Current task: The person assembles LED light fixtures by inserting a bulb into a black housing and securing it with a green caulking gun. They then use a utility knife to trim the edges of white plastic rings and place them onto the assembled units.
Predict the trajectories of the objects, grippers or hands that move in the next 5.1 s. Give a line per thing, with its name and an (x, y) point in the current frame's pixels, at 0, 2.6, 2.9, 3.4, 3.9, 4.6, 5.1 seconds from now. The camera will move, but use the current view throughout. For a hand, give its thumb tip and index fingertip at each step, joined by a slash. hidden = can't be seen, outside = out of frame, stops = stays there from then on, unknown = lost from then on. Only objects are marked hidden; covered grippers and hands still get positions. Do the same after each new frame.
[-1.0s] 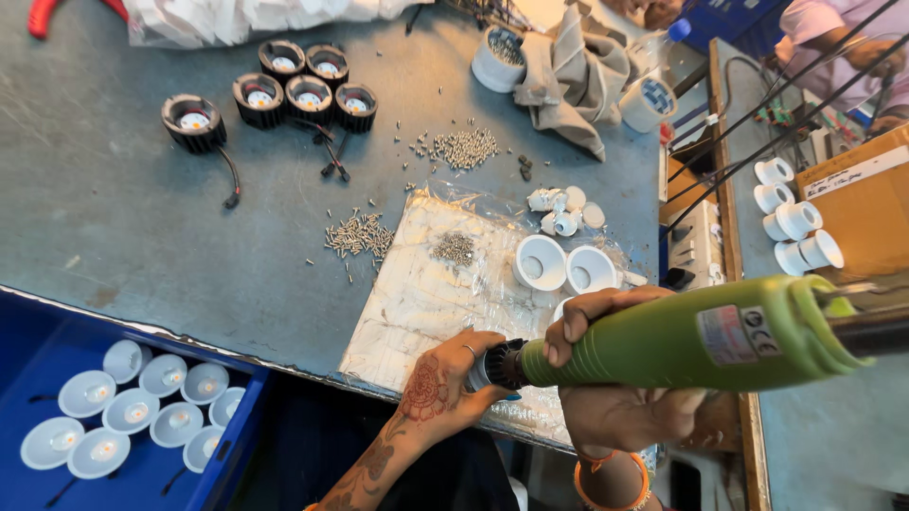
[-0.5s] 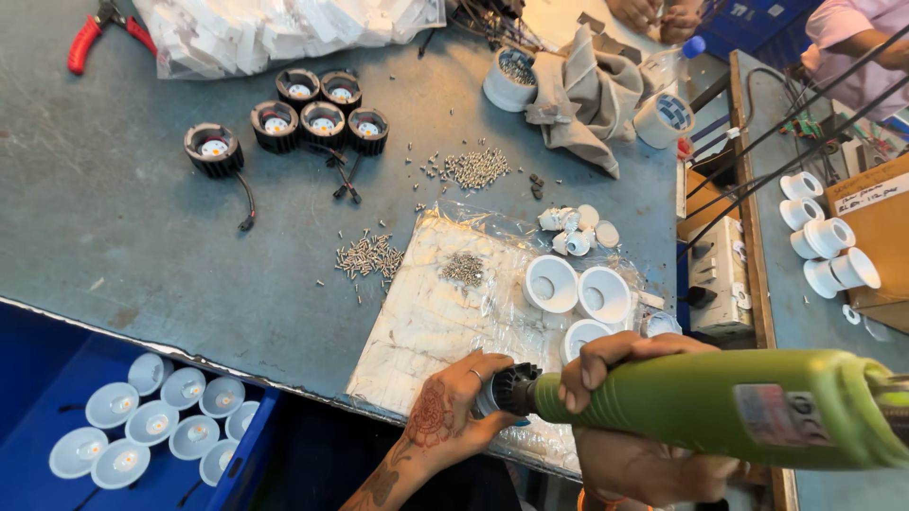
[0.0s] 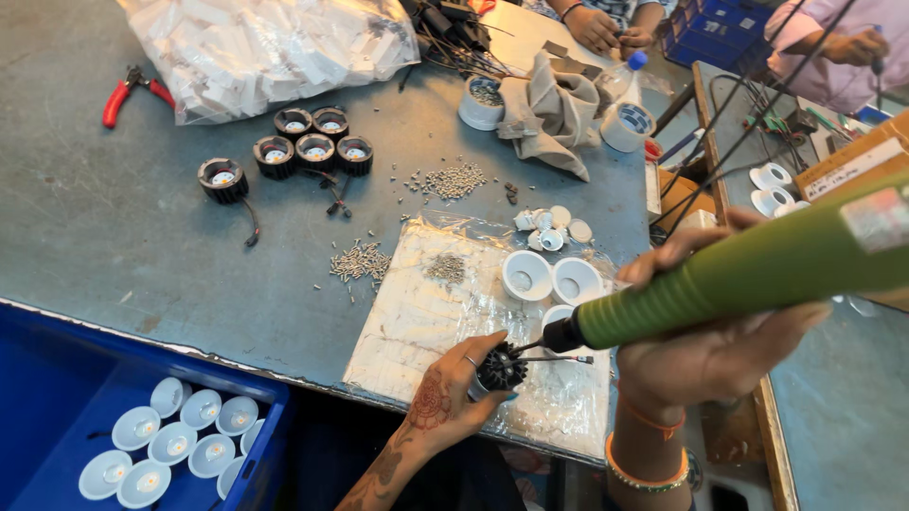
green electric screwdriver: (739, 273) outside stops
white reflector cup: (560, 319) (560, 319) (560, 319) (560, 319) (540, 360) (489, 363) (479, 365)
left hand: (508, 394)/(497, 331) (429, 351)/(435, 333) (435, 359)/(442, 345) (445, 367)/(455, 351) (476, 380)/(477, 349) (493, 393)/(501, 343) (508, 317)/(520, 293)
right hand: (812, 323)/(745, 236) (840, 406)/(875, 396) (631, 375)/(649, 358) (563, 382)/(572, 356) (550, 386)/(550, 368) (581, 373)/(586, 360) (576, 347)/(587, 318)

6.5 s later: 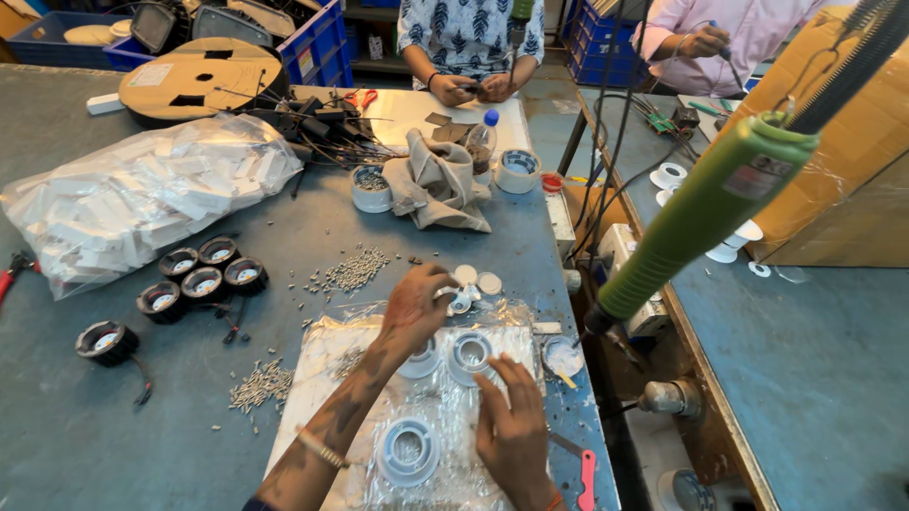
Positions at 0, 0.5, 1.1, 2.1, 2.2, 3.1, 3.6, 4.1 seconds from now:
pink utility knife: (585, 468) (585, 468) (585, 468) (601, 480) (602, 482) outside stops
small stack of clear lens discs: hidden hidden (469, 283) outside outside outside stops
left hand: (448, 295)/(454, 287) (485, 283)/(496, 278) (470, 284)/(479, 265) outside outside outside/(402, 498) stops
right hand: (487, 400)/(481, 376) (480, 410)/(474, 392) (478, 412)/(475, 397) (594, 461)/(605, 440) (601, 464)/(608, 445) (436, 507)/(434, 501) stops

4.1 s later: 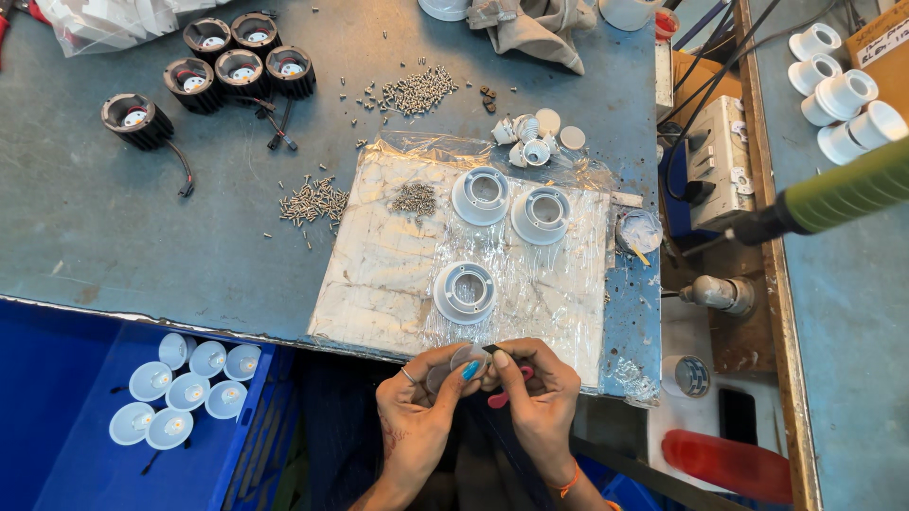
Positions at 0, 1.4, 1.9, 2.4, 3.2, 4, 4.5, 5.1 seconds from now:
pink utility knife: (513, 372) (510, 374) (508, 374) (510, 375) (505, 376) (559, 328) stops
left hand: (465, 370)/(465, 346) (470, 372)/(469, 349) (466, 371)/(467, 349) (466, 372)/(468, 348) (439, 374)/(452, 353) (453, 361)/(460, 338) (464, 365)/(466, 336) (454, 367)/(470, 352)
right hand: (500, 357)/(494, 352) (498, 358)/(494, 353) (498, 361)/(493, 356) (499, 361)/(495, 353) (475, 369)/(469, 367) (502, 352)/(508, 331) (476, 349)/(486, 340) (476, 375)/(479, 358)

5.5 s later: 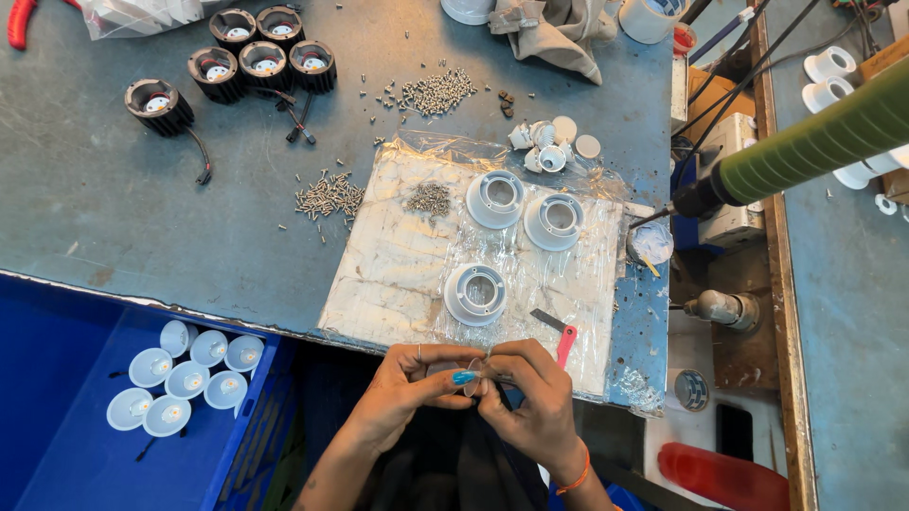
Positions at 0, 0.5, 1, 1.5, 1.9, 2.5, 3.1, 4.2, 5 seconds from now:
small stack of clear lens discs: (472, 376) (453, 363) (397, 320) (473, 350) (452, 354) (461, 371) (446, 368) (410, 371) (435, 355)
left hand: (458, 375)/(477, 353) (440, 359)/(457, 339) (388, 327)/(399, 298) (455, 348)/(481, 328) (438, 347)/(466, 334) (476, 381)/(476, 343) (453, 368)/(455, 355) (402, 368)/(407, 357) (429, 355)/(434, 340)
right hand: (484, 384)/(486, 369) (497, 411)/(501, 393) (629, 348)/(632, 343) (529, 357)/(527, 339) (546, 353)/(536, 348) (600, 344)/(589, 339) (594, 342)/(603, 329) (725, 390)/(742, 384) (547, 323)/(553, 315)

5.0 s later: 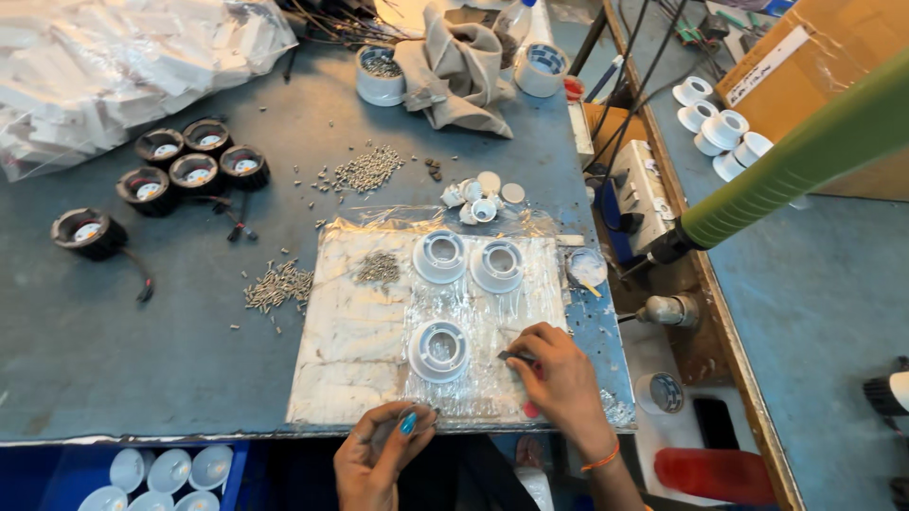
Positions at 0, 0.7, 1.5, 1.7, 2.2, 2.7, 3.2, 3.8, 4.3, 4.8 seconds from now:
pink utility knife: (531, 372) (476, 423) (471, 427) (471, 428) (500, 396) (537, 361) stops
small stack of clear lens discs: (412, 420) (431, 416) (428, 418) (428, 419) (419, 415) (431, 412) (440, 427) (422, 436) (409, 423) (416, 444)
left hand: (406, 422)/(409, 405) (422, 416)/(425, 400) (421, 420)/(421, 406) (422, 421)/(423, 407) (414, 414)/(418, 402) (428, 415)/(430, 401) (439, 438)/(440, 402) (428, 435)/(434, 400) (406, 415)/(417, 385) (438, 447)/(442, 393)
right hand: (510, 363)/(513, 354) (455, 408)/(452, 386) (450, 408)/(450, 404) (451, 411)/(451, 407) (491, 377)/(488, 367) (448, 409)/(452, 388) (448, 420)/(455, 407) (455, 435)/(451, 419) (494, 423)/(486, 424) (472, 432)/(462, 418)

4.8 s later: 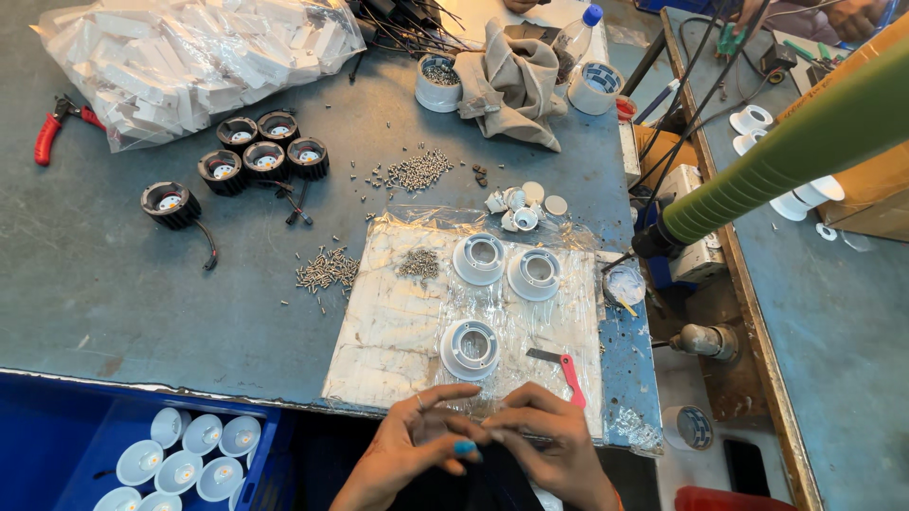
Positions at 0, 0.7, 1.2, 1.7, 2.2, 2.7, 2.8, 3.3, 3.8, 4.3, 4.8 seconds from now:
pink utility knife: (567, 369) (567, 369) (567, 369) (567, 369) (567, 369) (567, 369) (567, 369) (567, 369) (567, 369) (571, 364) (515, 436)
small stack of clear lens discs: (443, 433) (414, 405) (415, 407) (417, 407) (417, 406) (421, 411) (428, 407) (472, 428) (466, 428) (456, 426) (451, 435)
single clear lens disc: (480, 426) (480, 351) (473, 344) stops
left hand: (465, 438)/(472, 389) (420, 391)/(430, 371) (420, 397)/(430, 370) (422, 397)/(432, 371) (421, 398)/(432, 372) (427, 409)/(424, 355) (424, 405)/(434, 355) (456, 439)/(469, 422) (455, 438)/(457, 411) (448, 434)/(450, 410) (441, 436)/(448, 419)
right hand: (498, 429)/(490, 413) (496, 374)/(482, 352) (477, 367)/(474, 342) (477, 371)/(472, 341) (483, 371)/(477, 338) (526, 372)/(507, 353) (491, 404)/(478, 379) (502, 416)/(492, 398) (593, 372)/(594, 361) (562, 369)/(573, 362) (528, 401)/(513, 400)

